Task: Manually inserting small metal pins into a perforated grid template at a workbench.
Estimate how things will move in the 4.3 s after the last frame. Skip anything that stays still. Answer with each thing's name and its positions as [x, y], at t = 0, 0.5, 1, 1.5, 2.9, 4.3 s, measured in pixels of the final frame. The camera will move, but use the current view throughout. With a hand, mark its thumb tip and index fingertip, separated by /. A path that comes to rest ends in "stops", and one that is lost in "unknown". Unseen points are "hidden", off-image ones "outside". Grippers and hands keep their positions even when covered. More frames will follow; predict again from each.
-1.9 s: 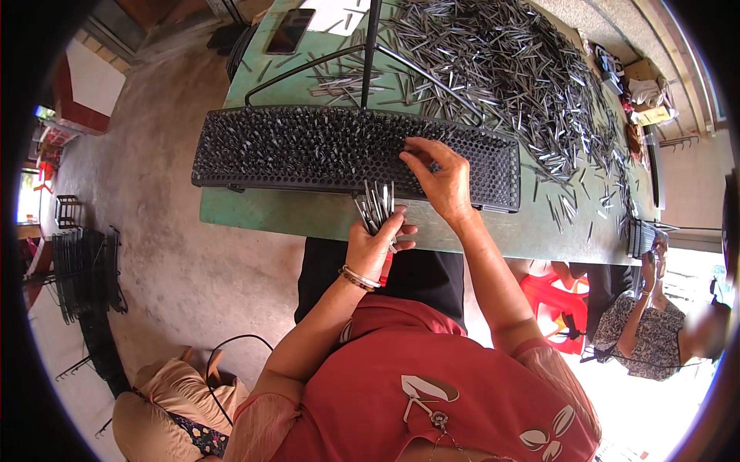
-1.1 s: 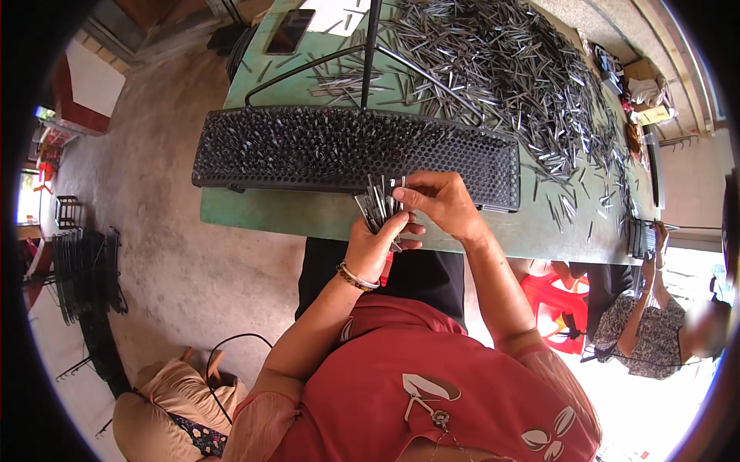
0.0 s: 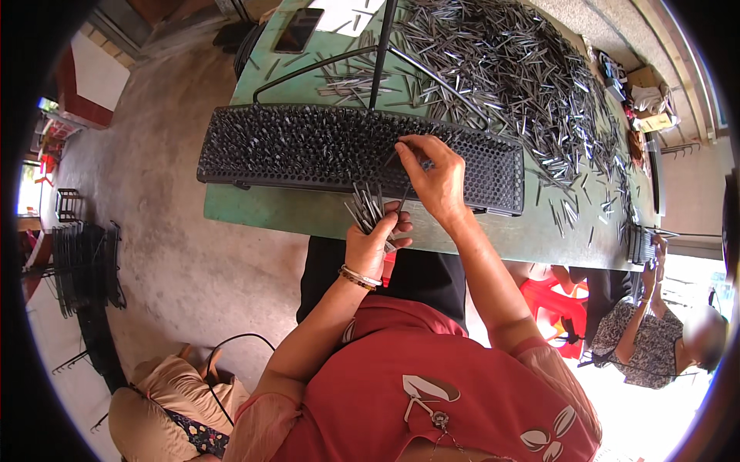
right hand: [403, 148]/[405, 139] [403, 151]/[407, 143] [396, 155]/[400, 147] [395, 155]/[401, 148] [396, 161]/[401, 152] [378, 163]/[381, 149]

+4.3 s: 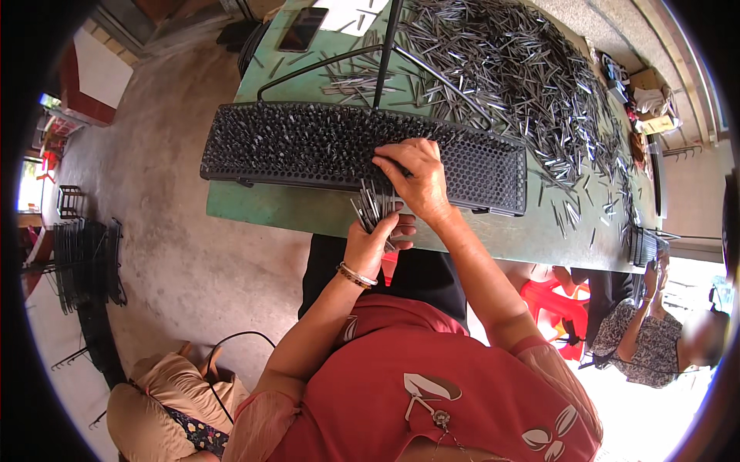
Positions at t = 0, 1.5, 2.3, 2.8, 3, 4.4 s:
right hand: [382, 162]/[385, 148] [397, 159]/[402, 149] [396, 165]/[397, 141] [401, 162]/[402, 141] [401, 162]/[403, 141] [394, 157]/[397, 141]

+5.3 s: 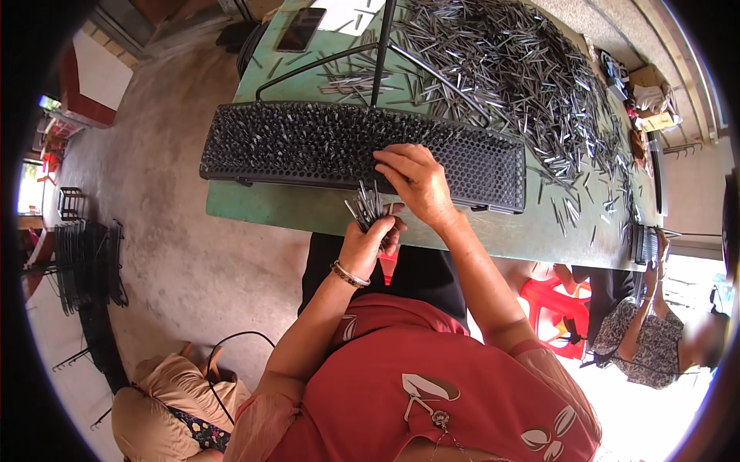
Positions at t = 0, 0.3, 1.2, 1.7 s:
right hand: [383, 169]/[382, 152] [387, 169]/[381, 153] [391, 170]/[384, 156] [393, 187]/[393, 175]

